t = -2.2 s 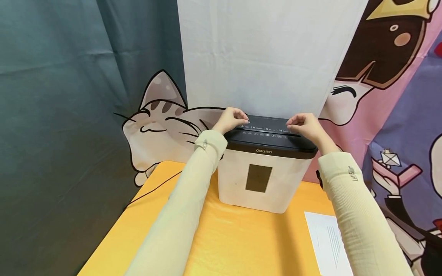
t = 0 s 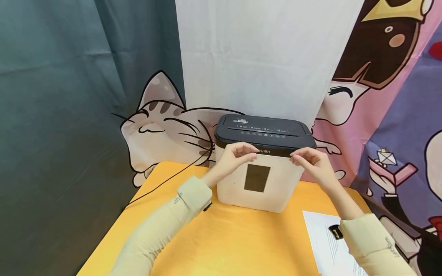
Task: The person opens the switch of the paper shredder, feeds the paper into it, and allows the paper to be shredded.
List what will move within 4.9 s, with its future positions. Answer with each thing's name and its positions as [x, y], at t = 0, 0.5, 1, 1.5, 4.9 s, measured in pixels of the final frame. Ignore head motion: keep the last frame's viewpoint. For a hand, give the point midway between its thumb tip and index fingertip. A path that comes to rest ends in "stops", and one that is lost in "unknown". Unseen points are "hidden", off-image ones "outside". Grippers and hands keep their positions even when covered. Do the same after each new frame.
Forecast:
printed paper sheet: [356, 267] [356, 267] [356, 267] [356, 267] [354, 248]
left hand: [256, 154] [254, 174] [257, 184] [268, 198] [280, 245]
right hand: [294, 157] [301, 175] [309, 184] [320, 198] [378, 248]

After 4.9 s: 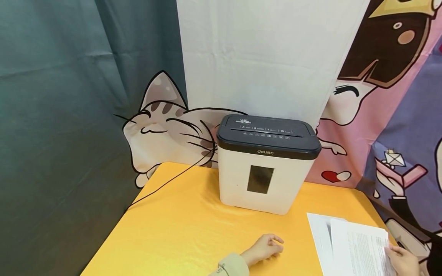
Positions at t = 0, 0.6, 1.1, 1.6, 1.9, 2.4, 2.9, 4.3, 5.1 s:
printed paper sheet: [360, 251] [341, 246] [326, 246] [310, 248] [304, 250] [295, 249] [282, 234] [265, 217] [266, 202]
left hand: [284, 248] [282, 243] [278, 232] [285, 230] [291, 237] [282, 235] [267, 224] [246, 207] [240, 196]
right hand: [385, 251] [361, 230] [333, 220] [309, 219] [299, 223] [291, 223] [292, 222] [290, 213] [295, 201]

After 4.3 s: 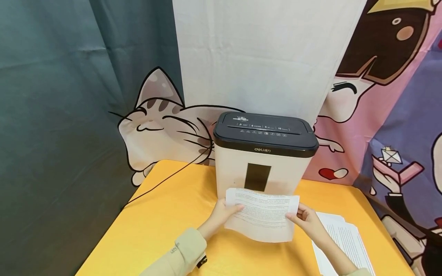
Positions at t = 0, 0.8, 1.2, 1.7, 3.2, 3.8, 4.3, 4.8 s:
printed paper sheet: [262, 215] [263, 200] [262, 191] [261, 173] [268, 102] [266, 107] [268, 109] [267, 114]
left hand: [243, 205] [237, 195] [232, 186] [225, 167] [233, 94] [233, 101] [235, 102] [235, 111]
right hand: [287, 211] [292, 199] [292, 190] [296, 175] [304, 102] [302, 108] [303, 110] [301, 117]

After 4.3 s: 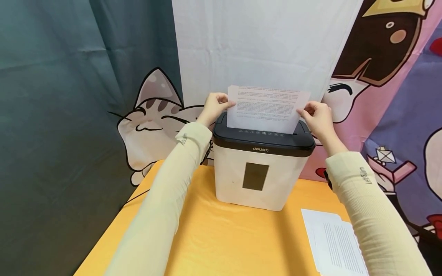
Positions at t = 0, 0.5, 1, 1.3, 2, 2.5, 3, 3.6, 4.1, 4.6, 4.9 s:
printed paper sheet: [266, 110] [266, 114] [264, 117] [265, 118] [266, 121] [264, 126] hidden hidden hidden hidden hidden
left hand: [234, 103] [234, 111] [233, 117] [233, 117] [233, 117] [237, 118] [236, 119] [237, 122] [238, 135] [243, 171] [244, 185]
right hand: [300, 111] [298, 117] [296, 122] [296, 124] [297, 125] [293, 125] [295, 124] [306, 132] [318, 147] [331, 167] [336, 179]

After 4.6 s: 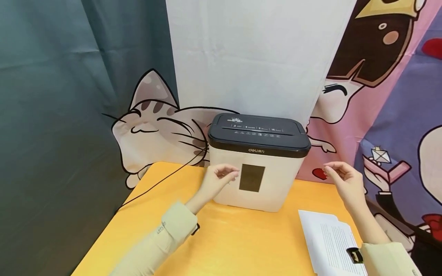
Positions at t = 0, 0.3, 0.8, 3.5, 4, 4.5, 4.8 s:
printed paper sheet: [338, 248] [338, 248] [338, 248] hidden hidden [322, 240] [314, 239]
left hand: [238, 172] [240, 186] [265, 211] [299, 238] [294, 235] [285, 224] [282, 217]
right hand: [327, 168] [332, 180] [341, 201] unknown

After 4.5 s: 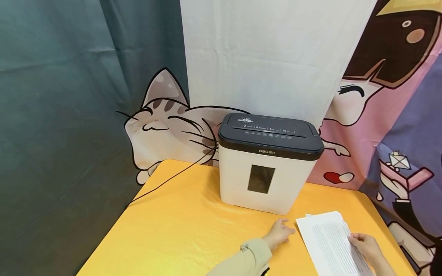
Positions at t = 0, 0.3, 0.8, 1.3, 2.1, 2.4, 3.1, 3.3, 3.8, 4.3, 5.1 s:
printed paper sheet: [332, 245] [324, 245] [308, 243] [293, 238] [273, 219] [265, 217] [261, 211] [262, 210] [265, 204] [263, 200] [262, 185]
left hand: [294, 227] [291, 220] [287, 217] [282, 222] [258, 212] [249, 209] [243, 204] [243, 202] [242, 197] [238, 191] [232, 176]
right hand: [350, 241] [339, 233] [312, 221] [294, 215] [291, 209] [293, 211] [281, 209] [282, 208] [285, 202] [289, 198] [295, 184]

